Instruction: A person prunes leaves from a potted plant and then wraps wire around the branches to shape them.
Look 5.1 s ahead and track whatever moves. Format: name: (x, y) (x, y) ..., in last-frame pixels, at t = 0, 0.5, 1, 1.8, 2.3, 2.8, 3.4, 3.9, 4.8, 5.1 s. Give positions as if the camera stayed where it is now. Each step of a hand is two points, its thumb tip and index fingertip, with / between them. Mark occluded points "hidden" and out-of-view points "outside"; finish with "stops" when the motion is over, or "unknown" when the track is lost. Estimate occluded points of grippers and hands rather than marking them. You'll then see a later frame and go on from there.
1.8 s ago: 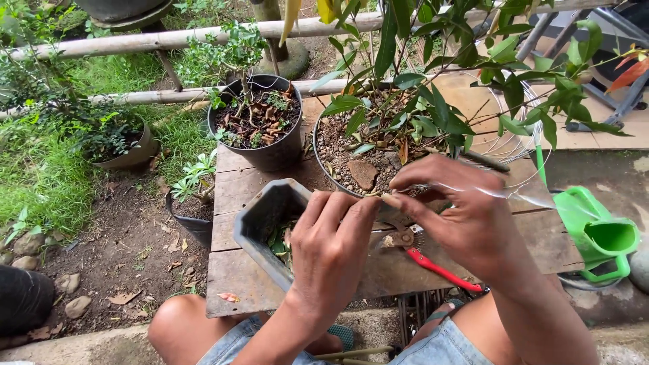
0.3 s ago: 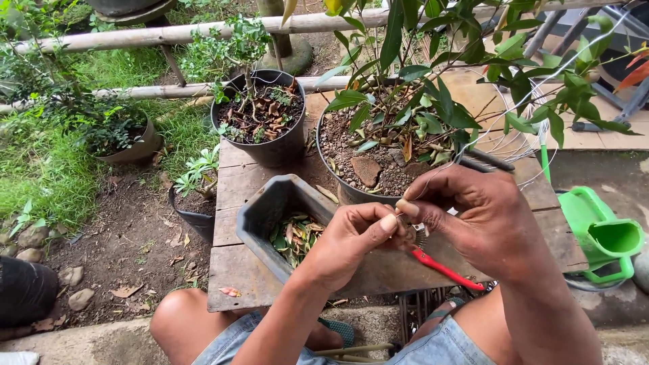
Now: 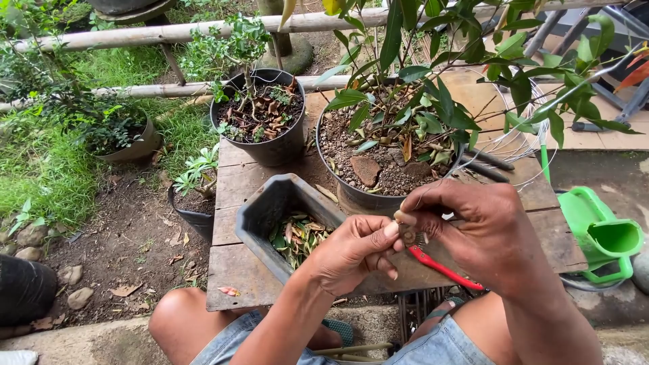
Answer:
short piece of thin silver wire: (487, 152) (485, 148) (489, 153) (459, 176) (446, 165) (428, 153) (420, 144) stops
left hand: (397, 231)/(403, 241) (394, 229)/(397, 241) (395, 234)/(399, 250) (393, 215)/(399, 211) (360, 179)/(362, 170) (366, 166)/(365, 157) (367, 157)/(366, 154) (369, 154)/(364, 156) (371, 155)/(361, 152) (370, 150)/(362, 146)
right hand: (405, 216)/(406, 208) (407, 211)/(410, 202) (407, 213)/(405, 211) (408, 197)/(404, 190) (406, 169)/(403, 157) (393, 151)/(392, 148) (389, 147)/(388, 143) (389, 146)/(384, 142) (391, 150)/(384, 147) (392, 150)/(384, 147)

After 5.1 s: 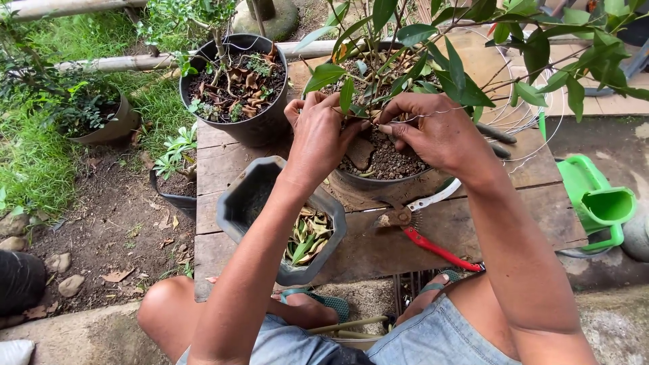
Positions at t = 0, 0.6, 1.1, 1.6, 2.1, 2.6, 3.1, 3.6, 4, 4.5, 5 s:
short piece of thin silver wire: (416, 117) (388, 151) (367, 131) (333, 148) (344, 134) (348, 127) (348, 127) (340, 129) (331, 131) (327, 134) (302, 138)
left hand: (362, 127)/(353, 122) (365, 134)/(358, 130) (364, 128)/(358, 131) (361, 134)/(358, 123) (365, 130)/(362, 124) (365, 129)/(358, 128) (365, 128)/(355, 125) (340, 127)/(341, 124) (343, 139)/(326, 99) (313, 137)/(322, 124) (309, 134)/(323, 128)
right hand: (388, 128)/(379, 124) (369, 125)/(369, 123) (375, 124)/(368, 119) (377, 128)/(371, 119) (378, 129)/(379, 113) (376, 128)/(377, 109) (376, 127)/(373, 110) (375, 126)/(374, 114) (374, 125)/(371, 114) (374, 128)/(373, 116) (375, 124)/(376, 124)

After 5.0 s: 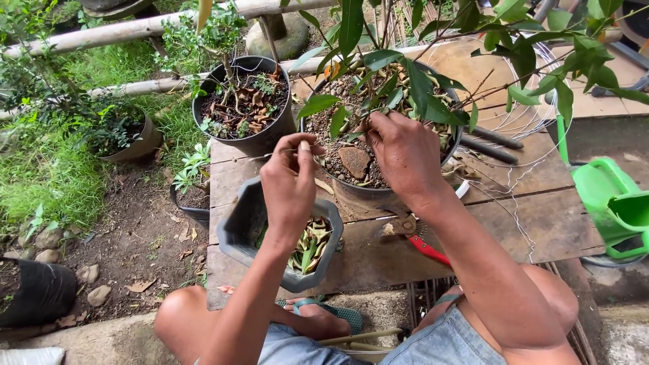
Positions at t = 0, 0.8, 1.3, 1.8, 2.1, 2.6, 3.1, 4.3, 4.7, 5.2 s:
short piece of thin silver wire: (299, 151) (340, 122) (361, 119) (383, 120) (389, 119) (385, 109) (355, 108) (384, 114) (376, 107) (368, 93)
left hand: (304, 146)/(317, 140) (334, 111)/(333, 95) (352, 141)/(356, 110) (358, 132)/(354, 121) (363, 126)/(354, 123) (358, 133)/(358, 122) (357, 144)/(358, 126) (360, 137)/(357, 136) (358, 138)/(356, 137) (360, 139)/(358, 129)
right hand: (370, 135)/(371, 135) (371, 139)/(371, 133) (373, 136)/(373, 125) (394, 123)/(379, 112) (400, 116)/(385, 110) (392, 99)/(386, 100) (356, 97)/(351, 97) (388, 111)/(398, 108) (378, 107)/(377, 100) (371, 80)/(387, 9)

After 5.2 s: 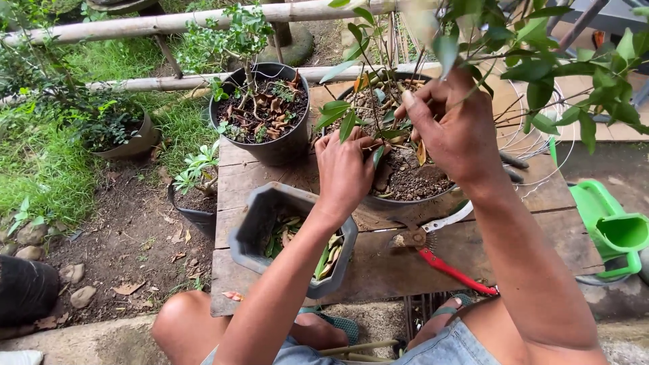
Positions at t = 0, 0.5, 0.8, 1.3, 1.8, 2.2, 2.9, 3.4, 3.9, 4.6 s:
short piece of thin silver wire: (398, 107) (417, 133) (404, 155) (415, 170) (360, 121) (356, 108) (390, 140) (383, 148) (390, 141) (380, 137)
right hand: (407, 96)/(434, 31) (436, 122)/(444, 109) (425, 151)/(431, 138) (428, 185)/(432, 183) (355, 117)/(348, 113) (345, 108)/(339, 87) (397, 141)/(396, 122) (385, 149)/(380, 145) (401, 145)/(389, 141) (397, 135)/(385, 131)

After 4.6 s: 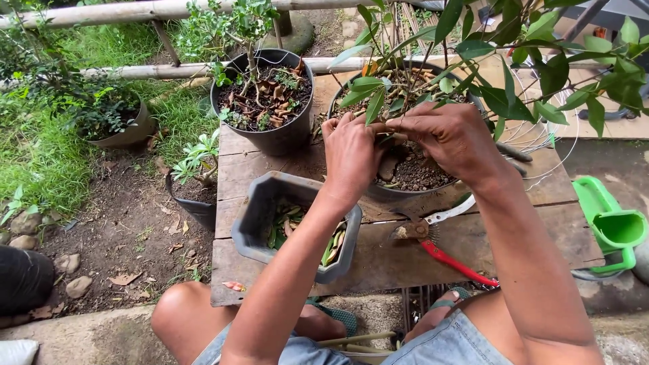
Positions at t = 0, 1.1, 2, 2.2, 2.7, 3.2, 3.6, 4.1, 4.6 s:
short piece of thin silver wire: (387, 126) (391, 120) (389, 118) (385, 120) (384, 118) (398, 113) (391, 103) (384, 120) (389, 124)
left hand: (386, 146)/(389, 137) (392, 143)/(388, 145) (388, 149)/(386, 144) (388, 148)/(386, 143) (384, 150)/(385, 144) (401, 115)/(395, 101) (384, 117)/(378, 90) (378, 127)/(370, 87) (381, 130)/(377, 101)
right hand: (406, 124)/(393, 120) (399, 116)/(418, 91) (390, 119)/(374, 104) (391, 124)/(375, 87) (388, 126)/(372, 90) (392, 124)/(389, 114) (384, 133)/(389, 121) (391, 127)/(385, 111) (406, 124)/(381, 88)

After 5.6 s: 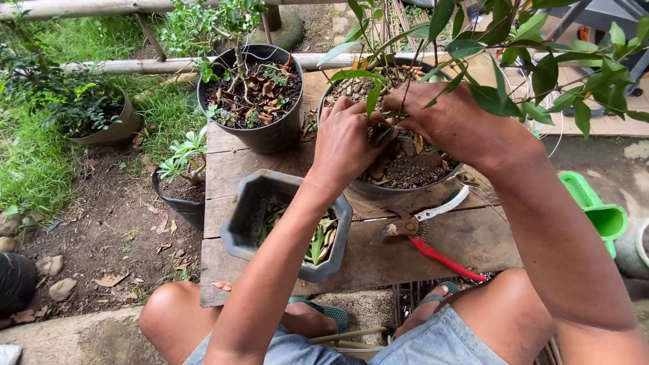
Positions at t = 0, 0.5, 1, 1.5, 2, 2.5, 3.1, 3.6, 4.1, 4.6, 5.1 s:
short piece of thin silver wire: (387, 119) (384, 118) (382, 122) (378, 121) (380, 120) (393, 109) (369, 108) (377, 104) (384, 110) (382, 110) (388, 115)
left hand: (389, 136)/(380, 132) (384, 137)/(376, 133) (385, 135)/(374, 134) (383, 133)/(371, 133) (383, 143)/(372, 121) (393, 112)/(388, 106) (386, 101)/(380, 102) (388, 99)/(382, 99) (387, 98)/(382, 99) (390, 103)/(386, 104) (390, 110)/(384, 109)
right hand: (399, 123)/(397, 115) (387, 119)/(401, 118) (390, 118)/(401, 119) (385, 121)/(393, 113) (389, 118)/(393, 87) (396, 120)/(397, 114) (394, 125)/(392, 125) (393, 129)/(392, 104) (389, 123)/(388, 108) (397, 115)/(395, 113) (405, 112)/(406, 112)

